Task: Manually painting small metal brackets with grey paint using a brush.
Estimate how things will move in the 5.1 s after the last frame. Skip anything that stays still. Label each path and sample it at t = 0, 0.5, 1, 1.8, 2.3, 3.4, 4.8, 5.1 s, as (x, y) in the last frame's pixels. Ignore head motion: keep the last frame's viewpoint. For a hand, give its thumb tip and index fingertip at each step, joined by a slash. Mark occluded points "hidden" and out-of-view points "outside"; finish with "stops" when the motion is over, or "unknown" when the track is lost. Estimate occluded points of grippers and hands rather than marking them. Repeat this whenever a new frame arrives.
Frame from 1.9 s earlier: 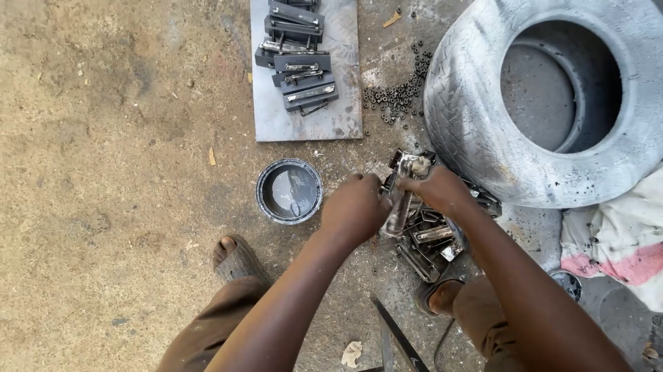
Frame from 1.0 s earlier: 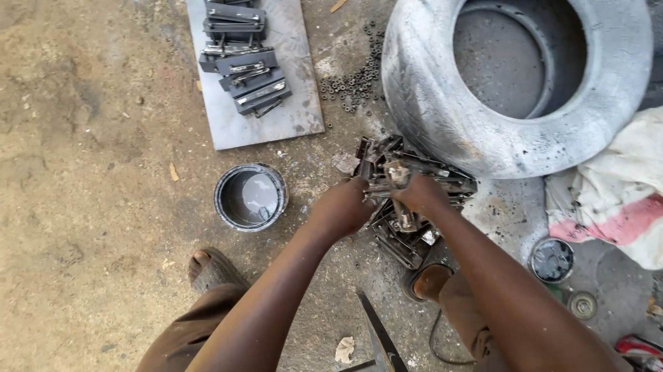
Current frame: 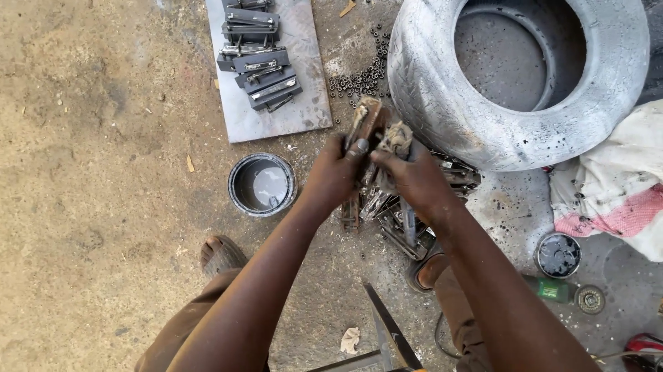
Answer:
paintbrush with rag-wrapped handle: (396, 160) (389, 174) (345, 182) (350, 174) (355, 177) (384, 167) (273, 173) (271, 173)
metal angle bracket with holes: (364, 139) (308, 173) (299, 173) (328, 175) (309, 164) (329, 151) (179, 140) (174, 137)
square metal U-bolt: hidden (300, 167) hidden hidden hidden (288, 230) stops
square metal U-bolt: hidden hidden hidden hidden (352, 181) (294, 252) stops
left hand: (368, 144)/(357, 150) (294, 165)/(306, 166) (299, 177)/(302, 168) (319, 189)/(323, 182) (300, 175)/(303, 174) (280, 142)/(288, 158) (161, 140)/(185, 148) (150, 137)/(174, 145)
right hand: (369, 153)/(376, 160) (366, 185)/(390, 170) (330, 199)/(341, 184) (320, 177)/(339, 192) (325, 172)/(328, 185) (371, 126)/(375, 132) (270, 182)/(278, 176) (265, 181)/(275, 175)

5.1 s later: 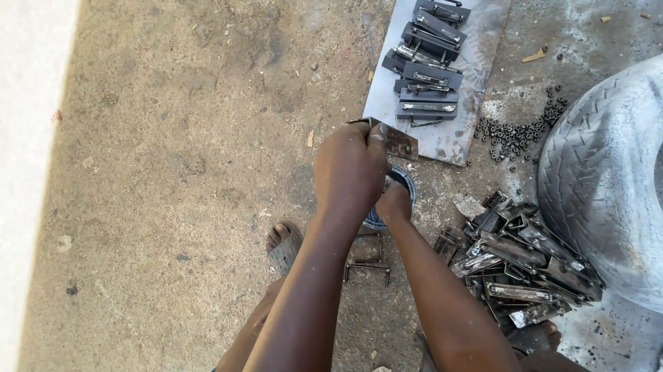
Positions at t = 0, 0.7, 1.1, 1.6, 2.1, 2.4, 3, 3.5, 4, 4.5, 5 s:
paintbrush with rag-wrapped handle: (388, 186) (397, 216) (466, 203) (530, 166) (523, 158) (588, 157) (588, 155) (595, 153) (607, 155) (605, 155) (630, 161)
metal angle bracket with holes: (392, 139) (397, 141) (407, 124) (463, 164) (459, 154) (458, 151) (461, 153) (456, 147) (460, 141) (470, 153) (483, 159)
left hand: (375, 130)/(380, 144) (383, 138)/(383, 142) (381, 130)/(382, 127) (436, 153)/(432, 152) (431, 142)/(432, 142) (421, 140)/(423, 141) (424, 144)/(428, 143) (417, 139)/(421, 139) (409, 137)/(417, 135) (427, 150)/(429, 145) (441, 157)/(442, 152)
right hand: (380, 191)/(389, 189) (394, 229)/(390, 208) (475, 207)/(472, 206) (546, 180)/(540, 171) (534, 162)/(538, 168) (579, 159)/(610, 151) (596, 161)/(606, 148) (600, 156)/(618, 147) (619, 158)/(634, 149) (618, 157)/(629, 151) (639, 162)/(657, 159)

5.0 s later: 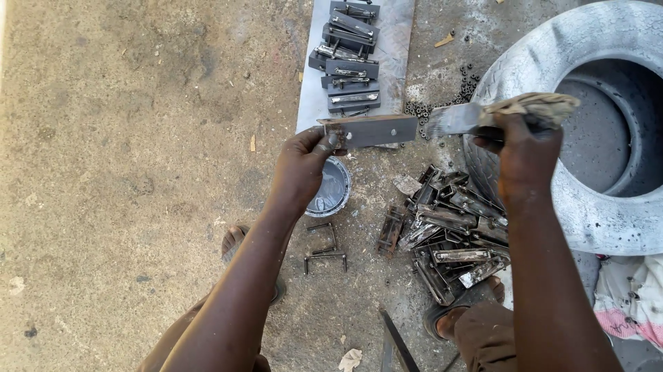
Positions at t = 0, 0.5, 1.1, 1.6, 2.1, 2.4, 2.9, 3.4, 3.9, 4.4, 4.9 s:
paintbrush with rag-wrapped handle: (492, 115) (435, 126) (449, 125) (446, 124) (435, 130) (451, 126) (447, 116) (454, 124) (482, 115) (457, 128) (453, 123)
metal angle bracket with holes: (371, 131) (395, 168) (388, 156) (389, 161) (389, 152) (383, 143) (379, 148) (370, 134) (371, 136) (367, 132) (378, 138)
left hand: (333, 135)/(338, 131) (365, 171)/(371, 166) (359, 159)/(363, 157) (354, 159)/(363, 157) (355, 154)/(362, 152) (346, 148)/(354, 143) (341, 149)/(349, 145) (332, 137)/(341, 134) (330, 138)/(337, 134) (328, 135)/(337, 131) (339, 140)/(347, 136)
right hand: (498, 114)/(510, 110) (436, 131)/(433, 129) (449, 130)/(457, 124) (450, 123)/(459, 107) (444, 128)/(444, 120) (456, 120)/(459, 116) (456, 112)/(462, 107) (458, 120)/(463, 127) (490, 108)/(490, 109) (460, 125)/(462, 123) (459, 117)/(464, 116)

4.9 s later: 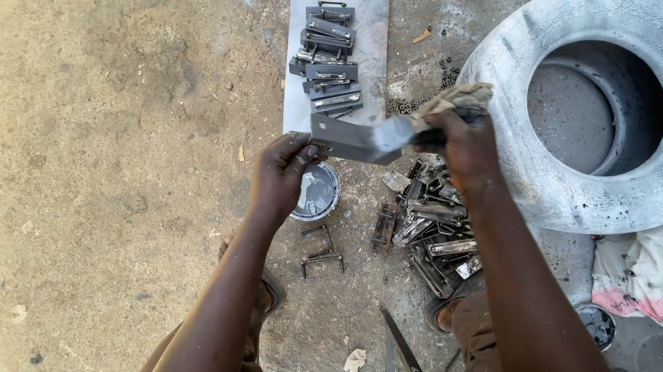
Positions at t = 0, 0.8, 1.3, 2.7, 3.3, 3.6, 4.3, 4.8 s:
paintbrush with rag-wrapped handle: (425, 119) (417, 110) (432, 114) (441, 113) (430, 120) (362, 169) (343, 182) (361, 160)
metal angle bracket with holes: (352, 139) (345, 140) (338, 139) (312, 132) (316, 138) (338, 183) (332, 170) (322, 137)
left hand: (314, 145)/(322, 140) (307, 140)/(314, 134) (302, 143)/(306, 141) (278, 134)/(285, 132) (297, 139)/(304, 133) (335, 181)/(336, 179) (334, 174)/(331, 190) (304, 157)/(309, 159)
right hand: (430, 113)/(435, 111) (421, 106)/(428, 105) (438, 115)/(448, 104) (437, 106)/(443, 90) (414, 125)/(414, 110) (362, 175)/(356, 161) (364, 174)/(357, 169) (361, 159)/(364, 150)

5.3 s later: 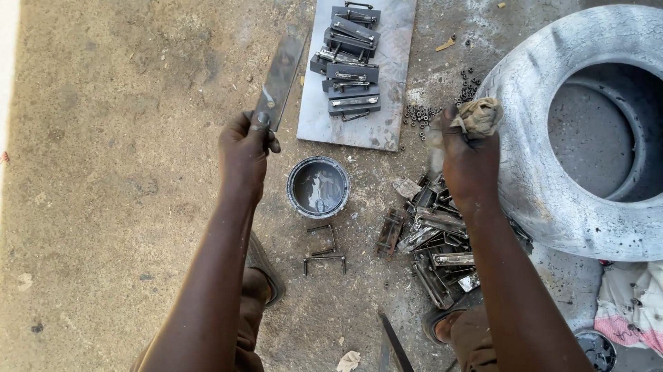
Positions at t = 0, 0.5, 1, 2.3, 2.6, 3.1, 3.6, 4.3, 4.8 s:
paintbrush with rag-wrapped handle: (466, 126) (354, 183) (322, 177) (407, 156) (399, 153) (401, 143) (396, 148) (434, 139) (471, 127)
metal angle bracket with holes: (280, 81) (286, 114) (272, 101) (320, 122) (344, 150) (358, 148) (358, 149) (366, 155) (361, 149)
left hand: (265, 114)/(272, 120) (254, 117)/(261, 119) (245, 107)/(254, 108) (288, 134)/(294, 130) (312, 153)/(319, 148) (325, 155)/(329, 149) (327, 150)/(333, 144) (330, 149)/(338, 146) (321, 146)/(329, 143)
right hand: (447, 105)/(442, 126) (352, 193)/(355, 190) (321, 179)/(327, 187) (419, 149)/(418, 148) (420, 139)/(408, 141) (413, 134)/(411, 135) (401, 139)/(402, 142) (443, 131)/(445, 130) (479, 121)/(479, 124)

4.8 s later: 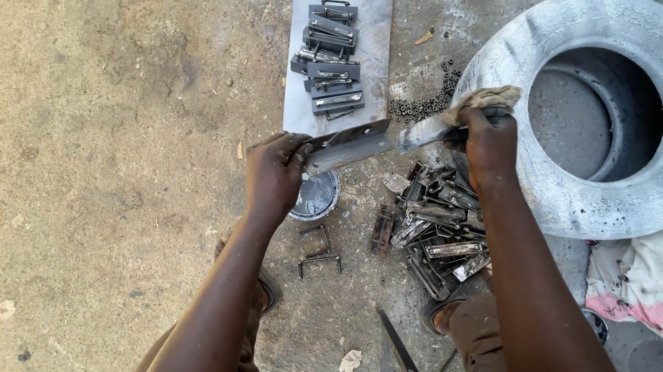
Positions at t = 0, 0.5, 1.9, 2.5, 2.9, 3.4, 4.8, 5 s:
paintbrush with rag-wrapped handle: (456, 118) (416, 126) (414, 150) (474, 120) (400, 141) (395, 141) (405, 153) (407, 131)
metal angle bracket with holes: (347, 147) (340, 142) (349, 142) (349, 146) (358, 157) (357, 156) (343, 146) (353, 152)
left hand: (306, 145)/(314, 142) (311, 145)/(314, 142) (312, 142)/(315, 139) (309, 146)/(317, 146) (320, 155)/(325, 150) (319, 151)/(325, 146) (306, 139)/(312, 134) (310, 142)/(315, 137)
right hand: (463, 111)/(463, 114) (423, 124)/(421, 117) (418, 155)/(415, 145) (473, 125)/(478, 112) (406, 149)/(409, 129) (397, 148)/(408, 135) (388, 161)/(393, 142) (404, 149)/(416, 129)

